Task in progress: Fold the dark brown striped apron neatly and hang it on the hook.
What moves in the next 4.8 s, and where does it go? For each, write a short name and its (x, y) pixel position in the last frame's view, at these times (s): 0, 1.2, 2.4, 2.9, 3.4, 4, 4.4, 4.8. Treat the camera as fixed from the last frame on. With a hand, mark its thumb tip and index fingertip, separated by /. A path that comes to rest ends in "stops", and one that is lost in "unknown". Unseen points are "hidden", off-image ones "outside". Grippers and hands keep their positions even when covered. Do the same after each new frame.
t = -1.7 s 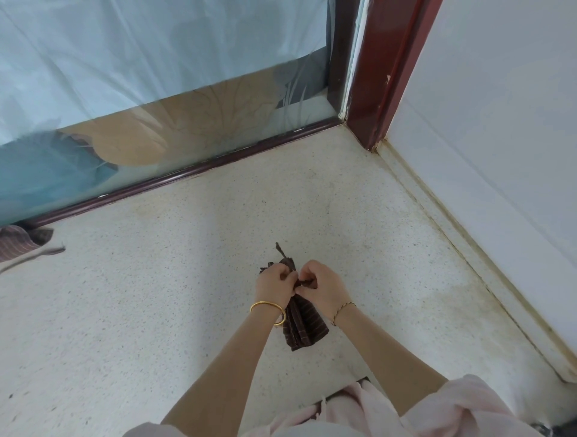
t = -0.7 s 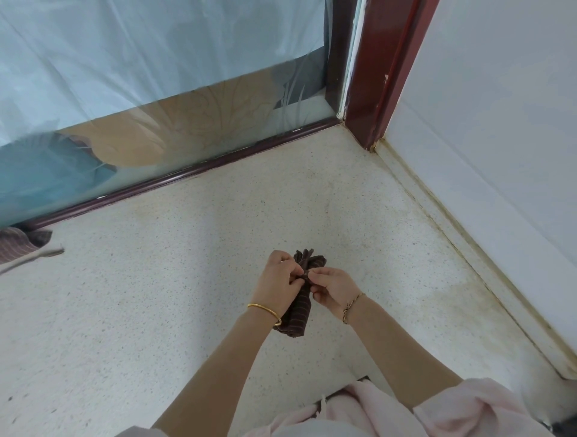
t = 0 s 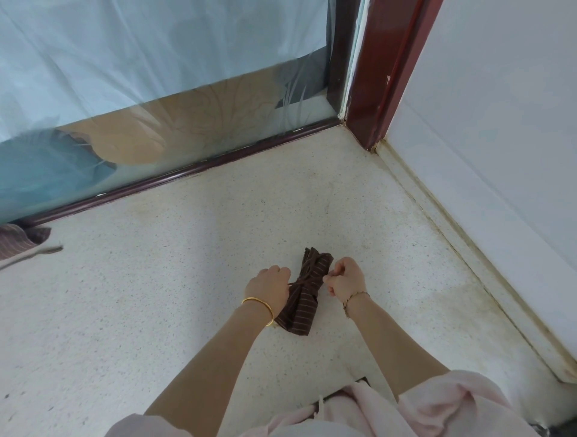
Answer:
rolled dark brown striped apron: (305, 291) (457, 155) hidden hidden hidden hidden hidden hidden
left hand: (285, 277)/(283, 276) (455, 147)/(458, 125) unknown
right hand: (332, 281)/(338, 273) (461, 149)/(441, 144) unknown

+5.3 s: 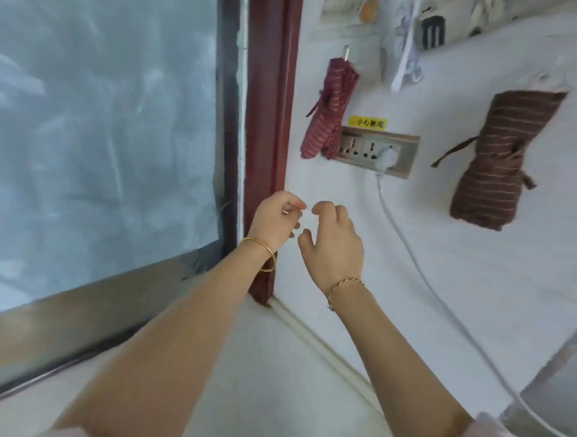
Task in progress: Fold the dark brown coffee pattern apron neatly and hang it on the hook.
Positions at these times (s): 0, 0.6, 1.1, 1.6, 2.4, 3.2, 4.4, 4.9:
right hand: (307, 228)/(315, 210) outside outside outside outside outside outside outside

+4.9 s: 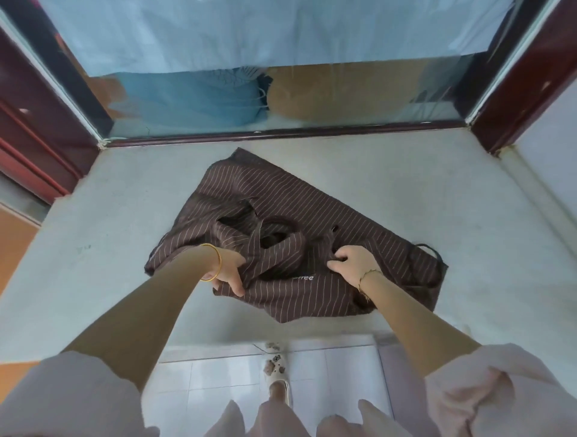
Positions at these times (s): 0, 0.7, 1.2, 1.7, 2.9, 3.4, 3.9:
dark brown coffee pattern apron: (293, 243) (355, 327) (421, 423) (461, 420) (404, 369) (403, 376) (392, 423)
left hand: (242, 297)/(246, 271) (361, 340)/(380, 333) (400, 314)/(413, 329) (407, 276)/(385, 275) (378, 289)/(367, 302) (415, 295)/(395, 278) (309, 357)/(310, 349)
right hand: (328, 259)/(331, 266) (408, 313)/(387, 299) (499, 360)/(475, 356) (563, 338)/(551, 331) (486, 314)/(455, 287) (436, 285)/(442, 286) (453, 324)/(428, 309)

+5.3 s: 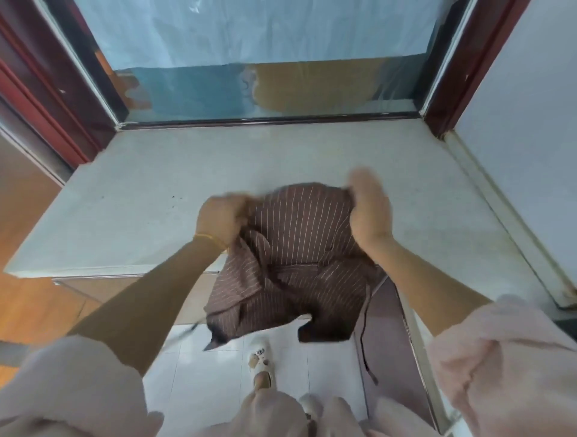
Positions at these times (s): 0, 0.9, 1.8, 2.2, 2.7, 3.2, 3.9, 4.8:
dark brown coffee pattern apron: (296, 266) (295, 124) (322, 191) (325, 192) (320, 154) (313, 187) (310, 180) (314, 181)
left hand: (238, 218)/(253, 206) (308, 14)/outside (291, 175)/(295, 162) (285, 179)/(282, 177) (277, 94)/(279, 82) (276, 177)/(281, 151) (343, 154)/(328, 159) (325, 143)/(309, 153)
right hand: (362, 207)/(349, 196) (377, 86)/(368, 101) (348, 169)/(354, 161) (362, 156)/(361, 154) (351, 93)/(357, 73) (344, 165)/(347, 160) (362, 138)/(360, 141) (369, 154)/(364, 148)

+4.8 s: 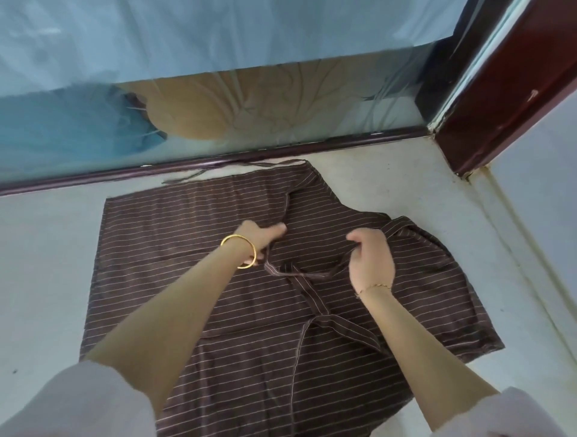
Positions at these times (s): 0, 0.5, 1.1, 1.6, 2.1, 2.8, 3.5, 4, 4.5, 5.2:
dark brown coffee pattern apron: (270, 306) (266, 305) (264, 307) (264, 305) (277, 267) (293, 259) (272, 273) (258, 288) (258, 288) (259, 294)
left hand: (284, 227)/(258, 233) (288, 235)/(287, 238) (316, 291)/(300, 261) (303, 310)/(299, 300) (424, 219)/(408, 211) (456, 220)/(456, 216) (424, 257)/(439, 225) (422, 281)/(434, 263) (322, 400)/(312, 417) outside
right hand: (359, 244)/(350, 229) (360, 266)/(351, 238) (395, 252)/(399, 233) (392, 247)/(397, 226) (422, 262)/(419, 245) (448, 290)/(461, 312) (472, 306)/(464, 296) (448, 311)/(445, 300) outside outside

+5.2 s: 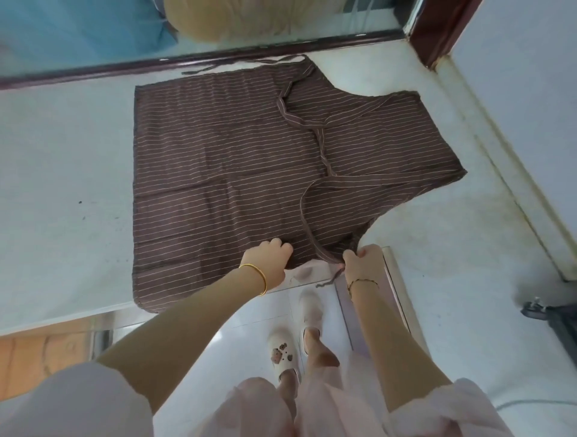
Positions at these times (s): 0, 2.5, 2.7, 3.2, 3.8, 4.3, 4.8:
dark brown coffee pattern apron: (266, 171) (259, 125) (263, 134) (258, 152) (249, 159) (251, 148) (263, 126)
left hand: (279, 262)/(287, 248) (159, 65)/(168, 74) (177, 69)/(181, 75) (194, 93)/(190, 91) (181, 99)/(176, 103) (251, 100)/(257, 91) (282, 110)/(283, 86)
right hand: (349, 253)/(355, 254) (319, 32)/(307, 36) (307, 50)/(302, 53) (262, 112)/(260, 93) (253, 104)/(252, 87) (278, 107)/(278, 87) (344, 24)/(338, 27)

